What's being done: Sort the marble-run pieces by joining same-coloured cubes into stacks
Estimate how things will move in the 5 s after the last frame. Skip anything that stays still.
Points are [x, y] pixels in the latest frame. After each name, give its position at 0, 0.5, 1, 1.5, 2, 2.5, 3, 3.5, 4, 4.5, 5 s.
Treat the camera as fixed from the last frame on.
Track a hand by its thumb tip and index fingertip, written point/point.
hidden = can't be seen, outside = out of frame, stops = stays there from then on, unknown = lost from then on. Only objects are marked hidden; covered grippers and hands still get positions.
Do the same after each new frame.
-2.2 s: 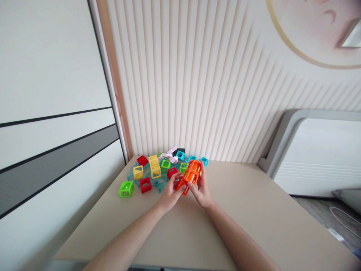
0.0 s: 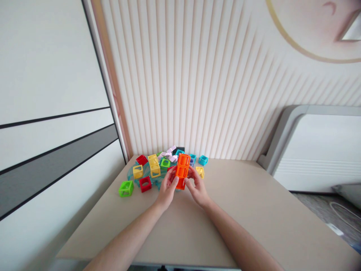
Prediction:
left hand: [178, 176]/[177, 167] [179, 176]/[176, 166] [179, 175]/[176, 167] [179, 176]/[177, 168] [178, 175]/[178, 169] [177, 175]/[176, 170] [175, 173]/[176, 169] [180, 178]/[178, 168] [178, 178]/[182, 173] [179, 177]/[178, 170] [181, 177]/[178, 169]
right hand: [186, 179]/[187, 165] [186, 178]/[189, 164] [186, 178]/[187, 164] [187, 177]/[187, 165] [187, 177]/[184, 166] [188, 175]/[181, 171] [187, 176]/[187, 165] [186, 178]/[189, 165] [185, 182]/[189, 167] [186, 178]/[188, 165] [187, 175]/[189, 164]

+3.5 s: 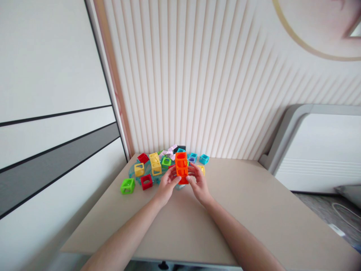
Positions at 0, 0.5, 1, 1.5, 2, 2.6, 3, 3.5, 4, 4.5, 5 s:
orange two-cube stack: [182, 164] [182, 166] [183, 164] [182, 163] [187, 165] [249, 152] [248, 151] stops
orange cube: [183, 179] [184, 184] [182, 182] [183, 180] [182, 177] [243, 161] [243, 160] stops
left hand: [180, 176]/[178, 167] [179, 177]/[183, 171] [180, 175]/[179, 168] [182, 176]/[178, 167] [183, 180]/[179, 169] [191, 195]/[195, 183] [193, 199]/[199, 188] [193, 201]/[200, 192] [191, 197]/[199, 191] [189, 195]/[196, 190] [190, 197]/[196, 193]
right hand: [187, 176]/[190, 164] [185, 181]/[190, 166] [186, 176]/[189, 164] [188, 173]/[189, 162] [183, 176]/[187, 167] [242, 158]/[247, 156] unknown

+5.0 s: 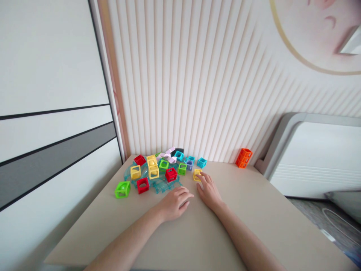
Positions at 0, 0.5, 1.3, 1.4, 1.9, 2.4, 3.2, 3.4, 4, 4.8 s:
yellow cube: [197, 175] [198, 175] [195, 177] [193, 178] [188, 184] [188, 184] [192, 180] [196, 180] [197, 181] hidden
yellow cube: [152, 161] [152, 161] [152, 161] [152, 161] [152, 161] [150, 161] [155, 156] [159, 156] [187, 170] [193, 180]
yellow cube: [153, 172] [153, 172] [153, 172] [153, 172] [153, 172] [154, 171] [156, 168] [161, 168] [179, 183] [187, 193]
left hand: [188, 202]/[195, 198] [188, 203]/[195, 199] [187, 191]/[189, 183] [187, 188]/[187, 178] [178, 179]/[178, 169] [159, 170]/[153, 159] [155, 168]/[158, 165] [159, 168]/[160, 165] [173, 179]/[179, 173] [187, 192]/[188, 181]
right hand: [200, 184]/[196, 176] [200, 183]/[196, 175] [197, 183]/[197, 176] [195, 186]/[195, 178] [191, 193]/[188, 187] [191, 193]/[186, 189] [193, 186]/[190, 182] [196, 184]/[192, 180] [196, 184]/[193, 179] [196, 186]/[198, 174]

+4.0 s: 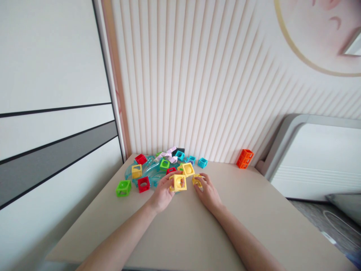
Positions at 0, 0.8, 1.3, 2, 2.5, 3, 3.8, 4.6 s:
yellow cube: [188, 170] [194, 180] [196, 180] [195, 180] [197, 183] [195, 180] [194, 183] [199, 182]
yellow cube: [180, 183] [188, 193] [188, 190] [184, 183] [184, 186] [182, 185] [180, 181] [185, 186]
left hand: [175, 179]/[180, 173] [188, 192]/[189, 180] [187, 190]/[186, 177] [185, 186]/[183, 174] [182, 182]/[186, 178] [180, 179]/[183, 177] [179, 178]/[179, 173] [186, 187]/[185, 176]
right hand: [197, 185]/[194, 179] [197, 186]/[199, 174] [200, 186]/[200, 179] [197, 187]/[195, 184] [200, 185]/[201, 183] [196, 188]/[196, 187] [196, 191]/[190, 190] [204, 180]/[199, 181]

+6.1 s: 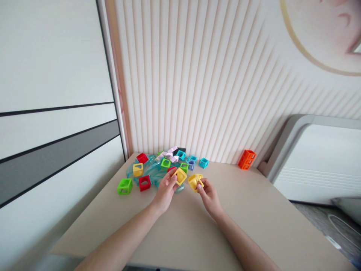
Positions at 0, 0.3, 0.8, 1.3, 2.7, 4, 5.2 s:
yellow cube: [195, 183] [194, 183] [193, 189] [191, 189] [201, 185] [196, 196] [193, 193]
yellow cube: [179, 177] [180, 179] [178, 176] [182, 180] [186, 185] [185, 197] [192, 203]
left hand: [176, 175]/[178, 169] [178, 177]/[179, 170] [181, 179]/[177, 168] [187, 187]/[181, 170] [183, 181]/[190, 180] [189, 205]/[190, 191] [193, 204]/[194, 195]
right hand: [197, 185]/[196, 187] [195, 186]/[195, 188] [194, 187]/[195, 192] [192, 190]/[193, 192] [197, 187]/[200, 180] [191, 202]/[187, 191] [200, 192]/[190, 181]

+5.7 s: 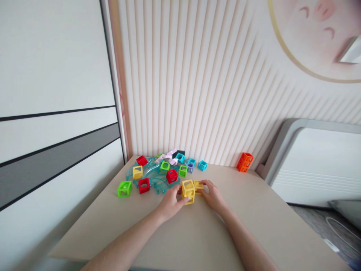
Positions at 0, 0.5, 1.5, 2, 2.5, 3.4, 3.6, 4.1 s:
yellow cube: [199, 187] [194, 190] [191, 190] [195, 199] [200, 194] [194, 201] stops
yellow cube: [188, 187] [184, 180] [181, 178] [186, 187] [192, 182] [183, 190] stops
yellow cube: [187, 199] [183, 193] [180, 190] [184, 198] [188, 194] [183, 203] stops
right hand: [199, 189]/[199, 184] [196, 192]/[195, 177] [192, 195]/[191, 180] [191, 200]/[188, 181] [194, 192]/[193, 179] [187, 202]/[184, 187] stops

